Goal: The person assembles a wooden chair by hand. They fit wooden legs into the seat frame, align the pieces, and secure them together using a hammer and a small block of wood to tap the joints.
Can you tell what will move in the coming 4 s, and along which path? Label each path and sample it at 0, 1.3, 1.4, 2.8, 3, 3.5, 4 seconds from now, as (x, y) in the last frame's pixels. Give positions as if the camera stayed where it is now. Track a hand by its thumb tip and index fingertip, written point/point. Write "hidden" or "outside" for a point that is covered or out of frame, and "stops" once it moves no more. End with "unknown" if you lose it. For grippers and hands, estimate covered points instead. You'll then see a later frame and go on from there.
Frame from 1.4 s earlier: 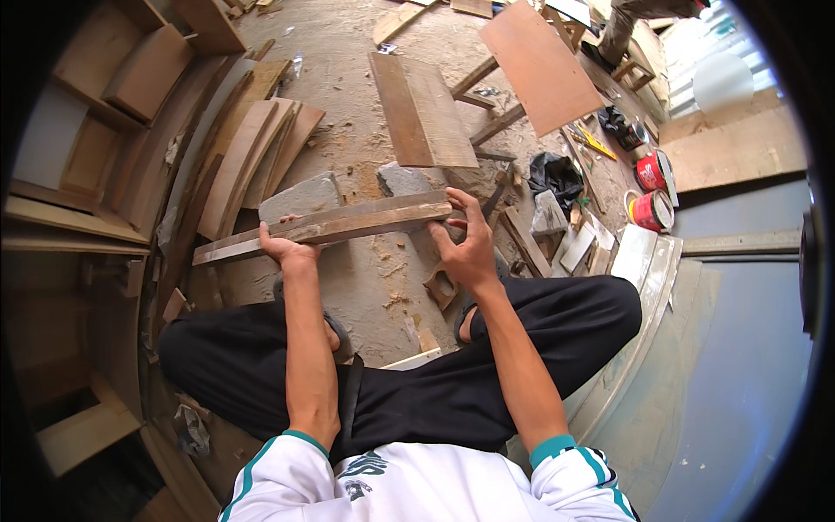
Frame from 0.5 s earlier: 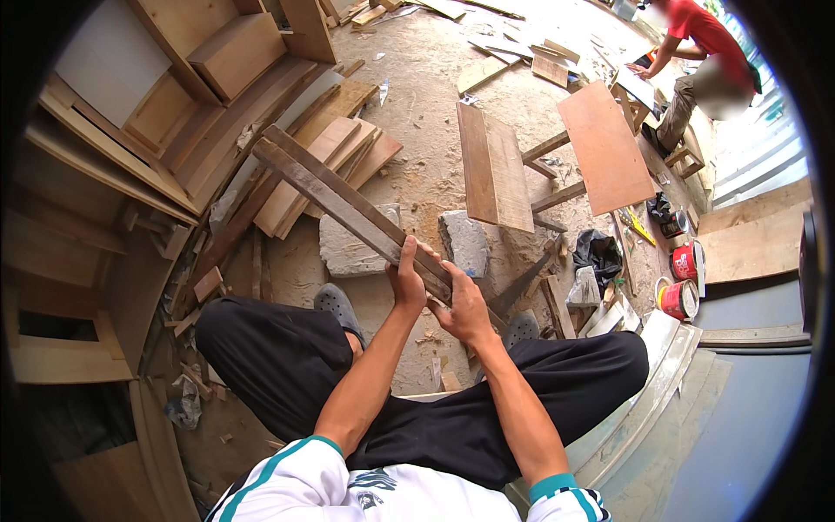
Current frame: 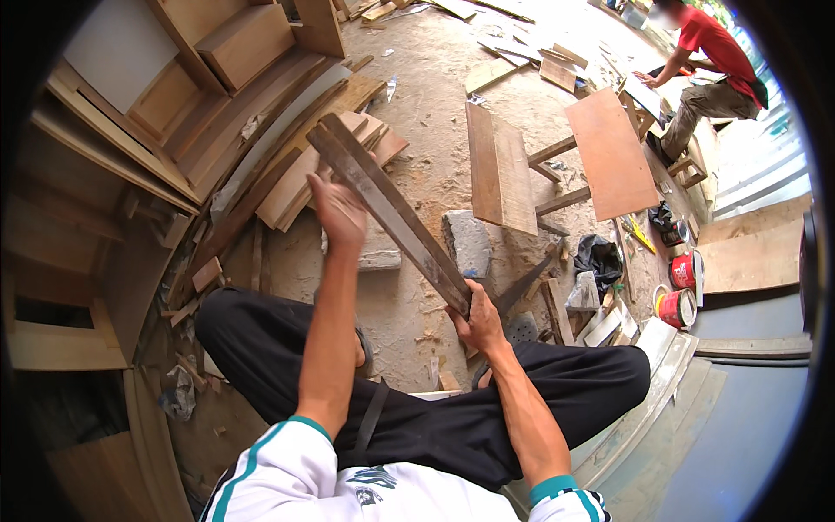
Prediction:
wooden chair seat with backrest: (514, 170) (514, 170) (514, 170) (514, 170) (508, 171) (490, 171) (481, 169)
dark wooden leg stick: (388, 222) (373, 238) (373, 238) (555, 236) (592, 265) (592, 259) (551, 275)
brown wooden leg stick: (399, 213) (386, 228) (386, 229) (568, 246) (600, 276) (601, 271) (558, 282)
left hand: (305, 178)/(340, 149) (289, 178)/(337, 163) (298, 188)/(352, 179) (483, 160)/(459, 170) (488, 171)/(476, 182) (478, 183)/(467, 196) (484, 180)/(489, 188)
right hand: (449, 308)/(466, 281) (438, 322)/(454, 295) (439, 320)/(455, 293) (530, 252)/(548, 253) (568, 273)/(580, 277) (568, 265)/(583, 266) (536, 265)/(549, 273)

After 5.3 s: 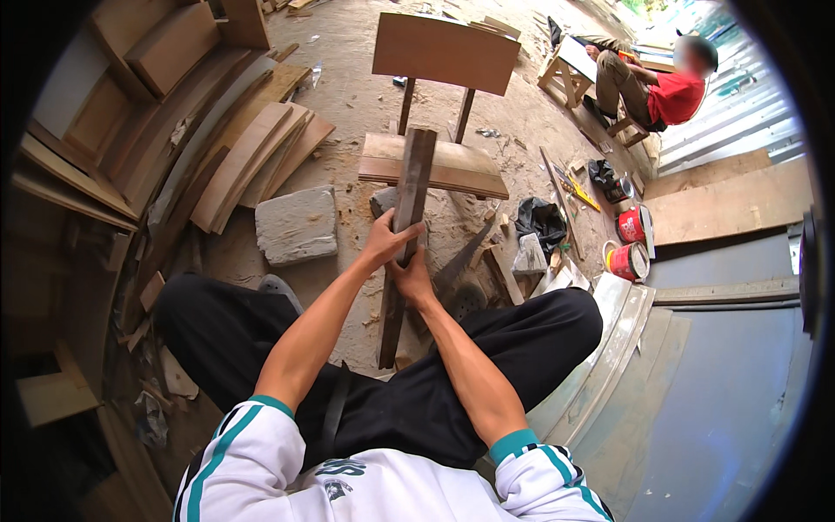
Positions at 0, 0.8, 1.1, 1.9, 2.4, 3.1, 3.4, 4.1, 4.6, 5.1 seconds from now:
wooden chair seat with backrest: (441, 159) (433, 157) (432, 157) (432, 157) (432, 157) (432, 159) (432, 160) (418, 125) stops
dark wooden leg stick: (398, 241) (343, 236) (342, 235) (318, 218) (314, 253) (367, 241) (361, 229) (343, 168) (331, 203) (339, 251)
brown wooden leg stick: (411, 243) (354, 235) (353, 234) (531, 272) (503, 303) (496, 298) (501, 259) (496, 168) (492, 210) (482, 266)
left hand: (421, 225)/(412, 216) (357, 203)/(347, 205) (347, 197)/(341, 201) (315, 132)/(312, 143) (323, 173)/(324, 187) (369, 170)/(365, 179) (367, 168)/(363, 177) (355, 133)/(355, 138) (328, 136)/(328, 158) (346, 191)/(343, 199)
right hand: (385, 256)/(408, 246) (417, 192)/(421, 167) (369, 238)/(386, 217) (536, 227)/(534, 228) (493, 253)/(497, 247) (487, 249)/(486, 247) (501, 218)/(500, 230) (483, 156)/(489, 157) (492, 173)/(491, 189) (484, 225)/(476, 234)

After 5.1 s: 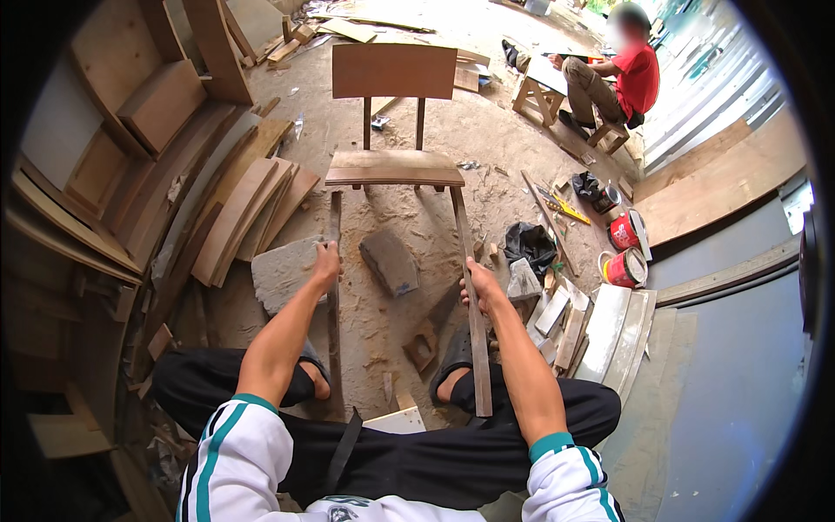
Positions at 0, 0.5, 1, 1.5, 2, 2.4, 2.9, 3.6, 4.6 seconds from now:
dark wooden leg stick: (334, 298) (335, 294) (336, 295) (354, 299) (347, 303) (342, 302) (345, 304) (352, 302) (357, 299)
brown wooden leg stick: (474, 298) (472, 304) (469, 303) (463, 303) (461, 305) (461, 307) (462, 311) (455, 310) (454, 311)
left hand: (334, 239)/(333, 246) (343, 235)/(345, 244) (339, 224)/(344, 237) (348, 226)/(348, 232) (351, 241)/(349, 235) (349, 237)/(341, 227) (352, 250)/(348, 242) (361, 251)/(356, 245) (363, 241)/(361, 236)
right hand: (470, 257)/(464, 267) (465, 260)/(459, 269) (461, 258)/(454, 266) (458, 259)/(450, 264) (457, 267)/(450, 269) (456, 267)/(450, 266) (458, 275)/(452, 274) (446, 269)/(440, 269) (448, 267)/(440, 271)

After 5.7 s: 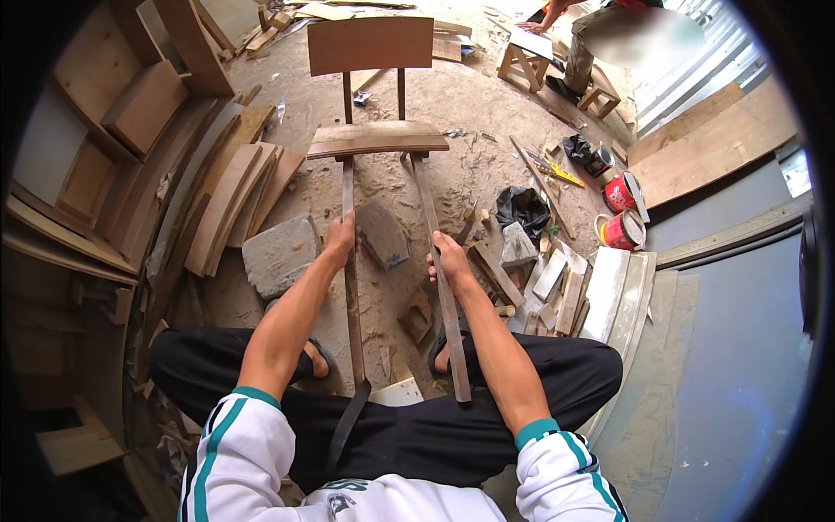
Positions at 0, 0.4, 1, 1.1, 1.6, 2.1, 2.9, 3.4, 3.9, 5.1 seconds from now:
dark wooden leg stick: (350, 271) (349, 273) (350, 274) (347, 273) (339, 281) (343, 277) (352, 277) (356, 281) (352, 282) (325, 275)
brown wooden leg stick: (444, 277) (441, 278) (444, 276) (444, 275) (436, 281) (435, 280) (445, 274) (441, 274) (439, 272) (422, 270)
left hand: (352, 210)/(354, 223) (350, 211)/(353, 224) (350, 211)/(352, 223) (349, 214)/(351, 226) (339, 221)/(345, 242) (343, 219)/(350, 242) (348, 207)/(356, 231) (350, 207)/(359, 230) (350, 202)/(358, 226) (332, 199)/(337, 222)
right hand: (436, 233)/(430, 235) (434, 233)/(427, 236) (436, 227)/(429, 232) (436, 224)/(429, 229) (429, 229)/(423, 234) (430, 233)/(425, 235) (438, 230)/(431, 234) (435, 226)/(428, 230) (434, 226)/(426, 230) (420, 228)/(413, 231)

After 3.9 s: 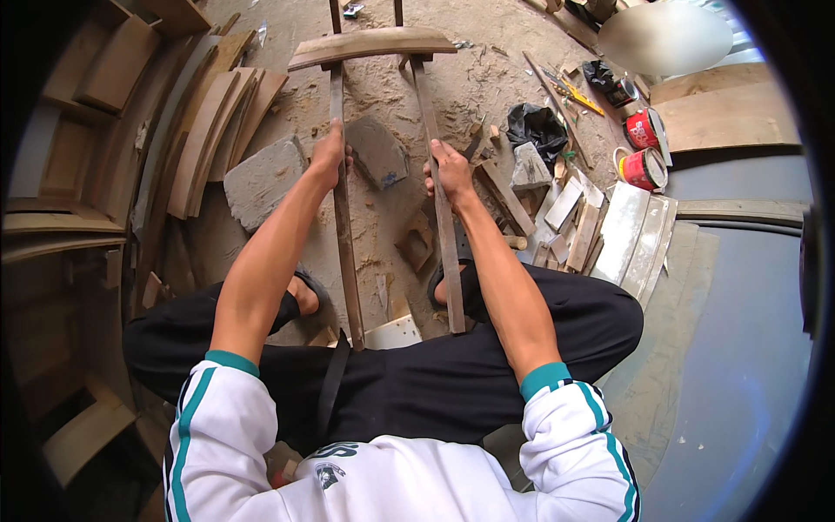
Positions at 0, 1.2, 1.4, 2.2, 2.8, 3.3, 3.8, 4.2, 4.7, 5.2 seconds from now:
dark wooden leg stick: (342, 206) (311, 201) (318, 199) (317, 197) (313, 198) (302, 212) (293, 198) (297, 198) (304, 205) (316, 202)
brown wooden leg stick: (441, 193) (421, 191) (424, 193) (420, 188) (417, 194) (446, 198) (442, 186) (443, 185) (433, 194) (424, 195)
left hand: (337, 118)/(347, 144) (316, 116)/(323, 141) (317, 116)/(327, 141) (314, 117)/(326, 142) (312, 120)/(324, 144) (294, 150)/(309, 163) (292, 123)/(303, 139) (294, 122)/(306, 139) (300, 138)/(311, 158) (316, 129)/(326, 149)
right hand: (435, 141)/(426, 145) (418, 143)/(410, 146) (419, 142)/(412, 146) (417, 143)/(410, 147) (415, 144)/(409, 148) (446, 150)/(438, 156) (436, 132)/(431, 136) (435, 132)/(429, 136) (429, 146)/(425, 148) (414, 146)/(408, 152)

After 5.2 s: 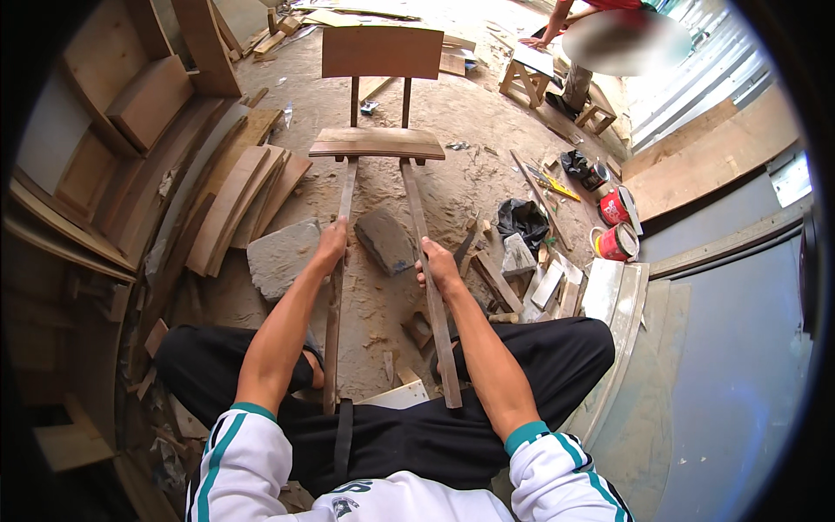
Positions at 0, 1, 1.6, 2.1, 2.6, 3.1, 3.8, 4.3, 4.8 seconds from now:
dark wooden leg stick: (337, 281) (333, 280) (340, 276) (348, 279) (343, 282) (348, 282) (348, 281) (357, 279) (345, 282)
right hand: (425, 238)/(418, 242) (425, 229)/(417, 234) (424, 235)/(418, 237) (428, 232)/(419, 241) (437, 232)/(427, 248) (440, 230)/(428, 247) (440, 231)/(428, 251) (434, 235)/(424, 252) (426, 241)/(419, 256)

